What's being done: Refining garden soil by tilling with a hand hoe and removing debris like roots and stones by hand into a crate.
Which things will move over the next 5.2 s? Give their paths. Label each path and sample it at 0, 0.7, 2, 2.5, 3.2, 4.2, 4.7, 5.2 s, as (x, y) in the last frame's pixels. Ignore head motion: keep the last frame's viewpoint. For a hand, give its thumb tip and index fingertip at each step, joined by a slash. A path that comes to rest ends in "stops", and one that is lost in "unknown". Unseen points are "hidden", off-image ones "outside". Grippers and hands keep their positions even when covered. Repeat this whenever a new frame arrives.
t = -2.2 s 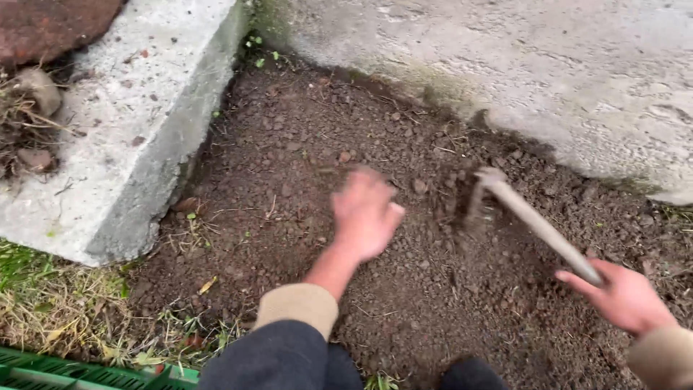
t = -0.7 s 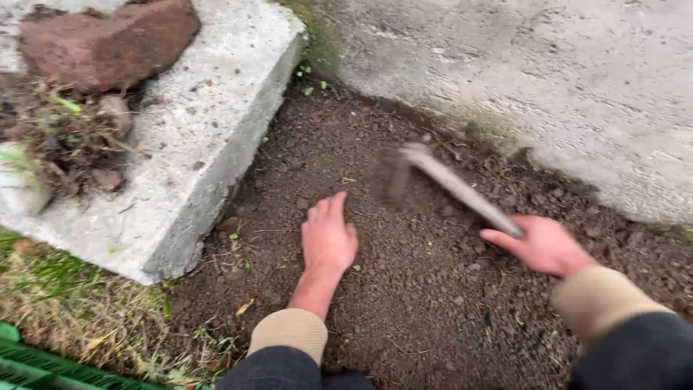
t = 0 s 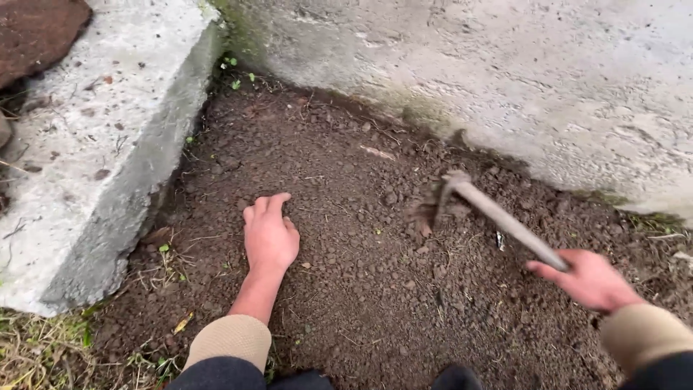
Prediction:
hand hoe with wooden handle: (495, 213) (475, 192) (498, 247) (501, 260) (482, 239) (665, 326) (566, 227) outside
left hand: (286, 221)/(288, 201) (291, 214)/(285, 193) (373, 219)/(364, 194) (363, 224)/(355, 203) (392, 232)/(384, 206) (449, 259)/(445, 226) (451, 258)/(448, 229) (485, 267)/(485, 236)
right hand: (527, 270)/(553, 288) (504, 247)/(513, 246) (553, 285)/(558, 294) (564, 295)/(568, 305) (533, 284)/(533, 295) outside (607, 274)/(605, 296) outside

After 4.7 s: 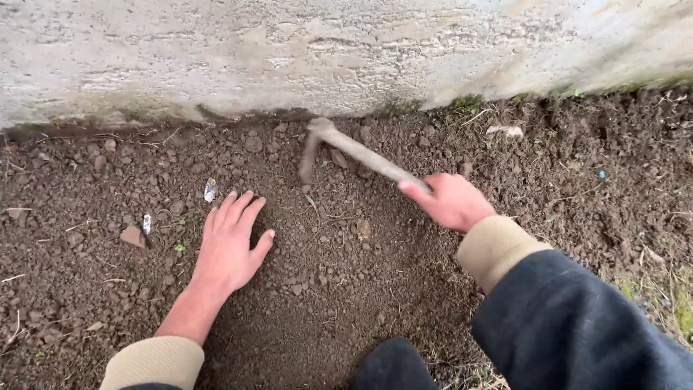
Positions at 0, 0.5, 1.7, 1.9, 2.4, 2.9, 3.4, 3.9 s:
hand hoe with wooden handle: (361, 154) (558, 233) (544, 249) (453, 238) (325, 231) (370, 199) (432, 174) (465, 222)
left hand: (271, 234)/(263, 204) (304, 228)/(298, 196) (299, 248)/(298, 217) (243, 248)/(235, 223) (159, 269)/(128, 241) (198, 251)/(181, 226) (238, 263)/(226, 226) (251, 259)/(238, 219)
right hand: (402, 184)/(423, 201) (587, 281)/(602, 318) (561, 298)/(578, 338) (492, 288)/(506, 310) (370, 270)/(388, 293) (400, 251)/(401, 271) (430, 222)/(418, 229) (484, 297)/(488, 267)

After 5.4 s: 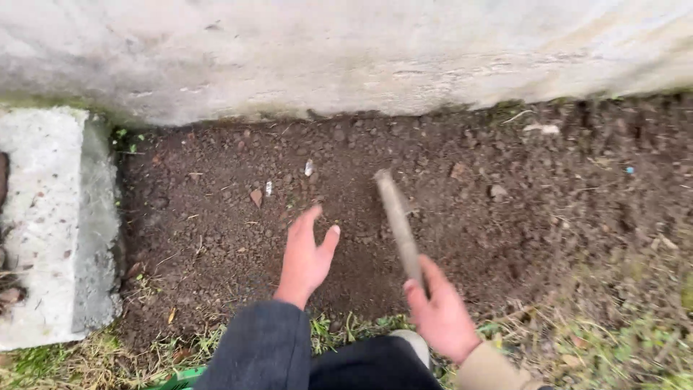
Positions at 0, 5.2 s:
hand hoe with wooden handle: (398, 225) (582, 356)
left hand: (337, 228)/(323, 208) outside/(564, 385)
right hand: (407, 283)/(412, 256) outside

